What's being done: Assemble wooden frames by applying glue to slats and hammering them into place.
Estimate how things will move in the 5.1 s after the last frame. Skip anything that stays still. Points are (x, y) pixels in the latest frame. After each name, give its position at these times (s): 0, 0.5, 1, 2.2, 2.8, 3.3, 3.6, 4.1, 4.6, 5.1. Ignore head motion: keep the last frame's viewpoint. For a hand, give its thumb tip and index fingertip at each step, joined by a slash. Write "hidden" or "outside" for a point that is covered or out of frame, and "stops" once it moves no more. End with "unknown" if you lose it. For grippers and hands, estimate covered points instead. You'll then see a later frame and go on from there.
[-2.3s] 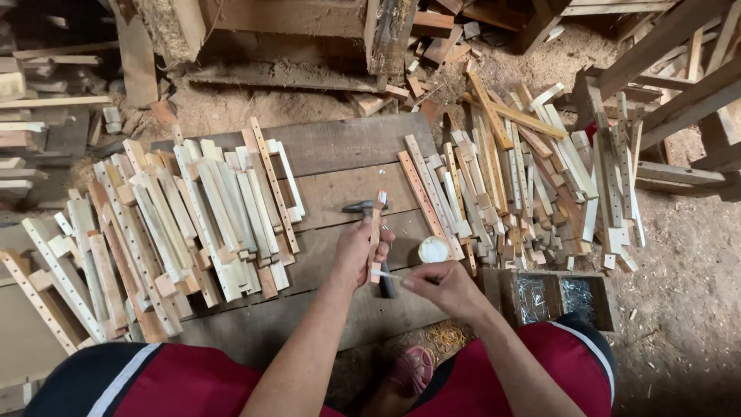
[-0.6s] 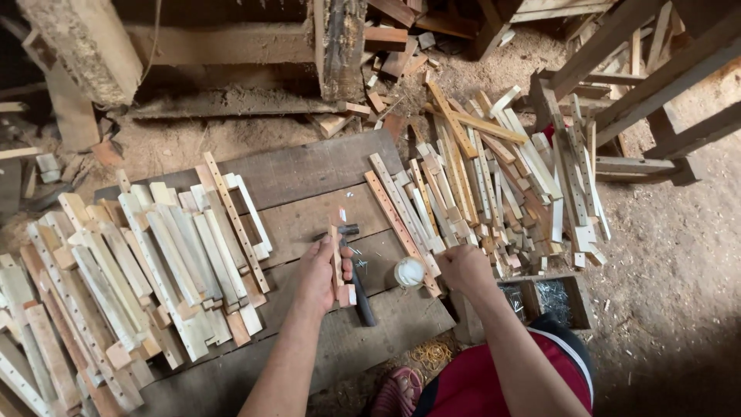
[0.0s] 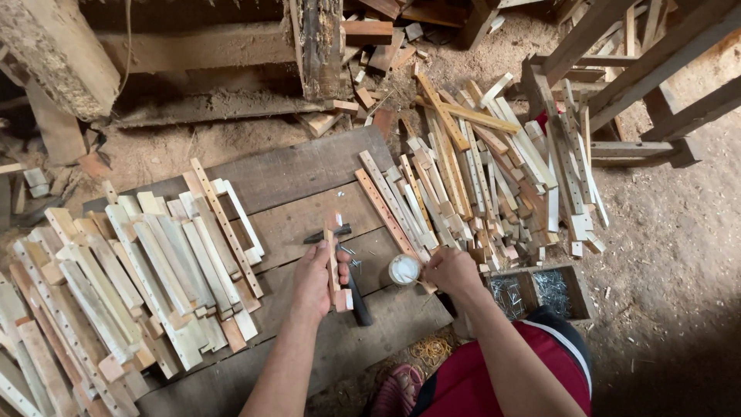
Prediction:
short wooden slat with two end blocks: (333, 263) (335, 265) (333, 266) (359, 241) (357, 251) (348, 253) (328, 240) (315, 236) (323, 236) (324, 236)
long orange-brown slat with drilled holes: (394, 227) (396, 218) (393, 215) (341, 260) (331, 271) (323, 282) (311, 267) (290, 254) stops
left hand: (326, 243)/(334, 241) (328, 245)/(336, 243) (325, 247)/(326, 242) (345, 249)/(365, 258) (341, 241)/(344, 239) (355, 252)/(345, 244) (336, 240)/(328, 244) (313, 228)/(306, 235) (324, 229)/(311, 231) (321, 229)/(309, 236)
right hand: (420, 273)/(428, 269) (438, 273)/(438, 267) (441, 256)/(438, 263) (365, 274)/(361, 277) (365, 259)/(357, 264) (353, 264)/(350, 274) (362, 276)/(359, 256) (356, 282)/(361, 262) (364, 280)/(370, 262) (371, 275)/(366, 261)

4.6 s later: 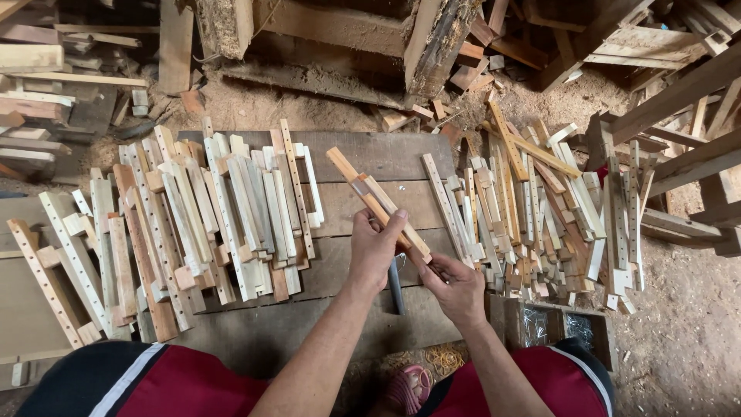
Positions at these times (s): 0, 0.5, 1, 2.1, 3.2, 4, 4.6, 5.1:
short wooden slat with two end blocks: (395, 217) (392, 218) (394, 219) (393, 217) (396, 240) (393, 230) (381, 224) (383, 225)
long orange-brown slat with drilled holes: (386, 218) (381, 221) (383, 223) (383, 222) (395, 246) (398, 241) (384, 226) (385, 226)
left hand: (402, 210)/(382, 211) (395, 210)/(376, 215) (396, 212)/(377, 217) (397, 211)/(377, 216) (377, 211)/(384, 202) (409, 228)/(398, 225) (386, 209)/(379, 211) (387, 210)/(381, 212)
right hand: (421, 266)/(429, 252) (426, 265)/(423, 251) (426, 265)/(424, 251) (425, 265)/(430, 268) (409, 279)/(403, 286) (398, 263)/(401, 258) (407, 264)/(412, 256) (410, 263)/(415, 260)

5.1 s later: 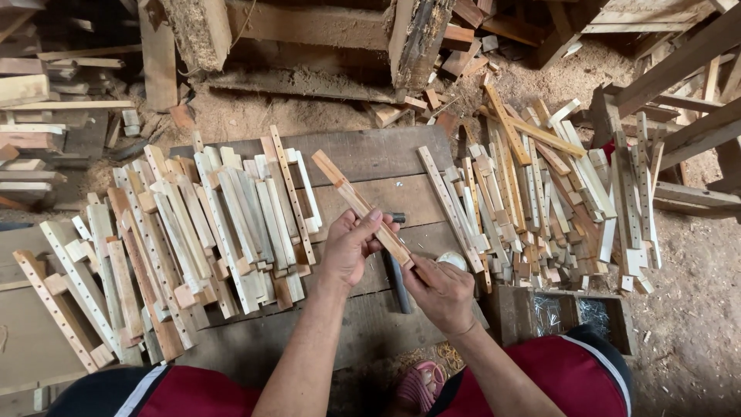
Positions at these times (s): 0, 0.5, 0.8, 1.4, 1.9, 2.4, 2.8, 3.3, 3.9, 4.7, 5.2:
short wooden slat with two end blocks: (377, 226) (377, 231) (391, 230) (400, 249) (351, 241) (349, 235) hidden hidden hidden hidden hidden
long orange-brown slat with drilled holes: (380, 227) (376, 226) (394, 239) (382, 264) (357, 251) (358, 255) (345, 251) (345, 237) stops
left hand: (380, 210)/(375, 212) (383, 220)/(381, 218) (407, 237)/(396, 232) (367, 247)/(392, 221) (365, 238)/(353, 231) (368, 234)/(352, 243) (351, 228)/(350, 230) (350, 220)/(342, 209) (349, 222)/(342, 212) (356, 217)/(352, 215) (344, 218)/(345, 215)
right hand: (408, 263)/(412, 259) (397, 283)/(412, 245) (398, 261)/(396, 261) (410, 258)/(393, 277) (379, 253)/(379, 248) (359, 230)/(361, 223) (343, 227)/(346, 219) (391, 232)/(393, 233) (411, 260)/(413, 265) (365, 217)/(357, 207) (376, 213)/(379, 209)

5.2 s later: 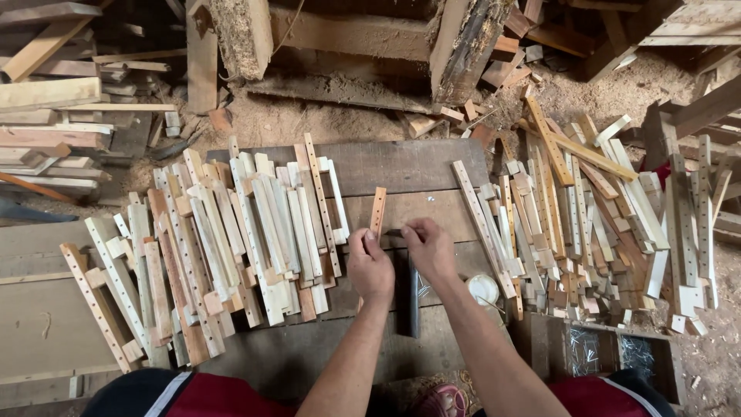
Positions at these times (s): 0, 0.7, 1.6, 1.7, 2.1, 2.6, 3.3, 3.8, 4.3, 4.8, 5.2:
hammer with dark handle: (415, 281) (431, 271) (433, 256) (430, 254) (412, 255) (407, 261) (413, 261) (406, 253) (408, 257) (408, 256) (445, 255)
left hand: (371, 235)/(372, 232) (371, 232)/(372, 231) (371, 234)/(373, 231) (372, 234)/(375, 230) (376, 238)/(378, 231) (379, 241)/(378, 231) (377, 238)/(377, 231) (371, 238)/(368, 229) (372, 238)/(369, 229) (383, 242)/(371, 228) (384, 242)/(382, 248)
right hand: (404, 231)/(407, 226) (421, 275)/(421, 282) (424, 258)/(419, 280) (420, 260)/(415, 276) (414, 263)/(408, 271) (409, 270)/(405, 281) (415, 269)/(408, 278) (405, 261)/(412, 274) (404, 264)/(412, 275) (407, 263)/(417, 279) (440, 268)/(451, 258)

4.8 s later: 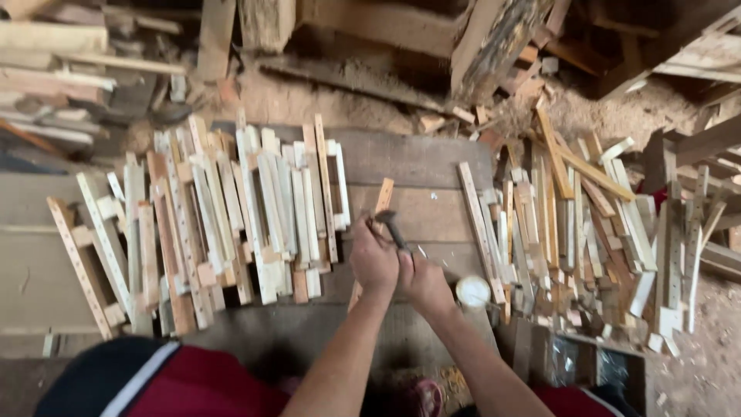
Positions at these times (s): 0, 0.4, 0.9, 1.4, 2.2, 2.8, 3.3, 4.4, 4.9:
long orange-brown slat with drilled holes: (370, 246) (369, 241) (378, 212) (353, 248) (357, 260) stops
hammer with dark handle: (403, 248) (439, 249) (438, 252) (438, 252) (438, 252) (438, 252) (434, 250) (408, 260) (419, 256)
left hand: (379, 232)/(369, 216) (381, 232)/(378, 237) (381, 221)/(366, 195) (387, 231)/(382, 227) (381, 235)/(372, 227) (389, 232)/(387, 225) (380, 226)/(382, 222) (378, 227)/(380, 223) (374, 230)/(370, 217)
right hand: (401, 255)/(409, 271) (433, 262)/(445, 253) (419, 253)/(417, 263) (392, 250)/(397, 248) (407, 251)/(406, 247) (390, 234)/(391, 218) (414, 264)/(441, 243) (409, 268)/(400, 277) (420, 270)/(404, 275)

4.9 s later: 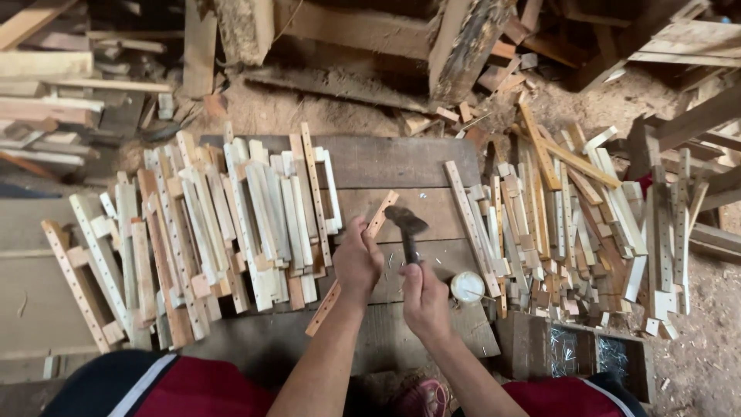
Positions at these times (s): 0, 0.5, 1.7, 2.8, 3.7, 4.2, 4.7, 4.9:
left hand: (368, 232)/(364, 220) (368, 234)/(367, 224) (367, 243)/(369, 234) (370, 240)/(368, 224) (367, 227)/(369, 228) (369, 235)/(373, 234) (359, 227)/(361, 228) (359, 228)/(361, 228)
right hand: (414, 269)/(399, 274) (396, 264)/(400, 276) (418, 272)/(430, 258) (409, 260)/(410, 254) (401, 255)/(398, 253) (409, 273)/(428, 262) (414, 273)/(430, 270) (414, 272)/(430, 269)

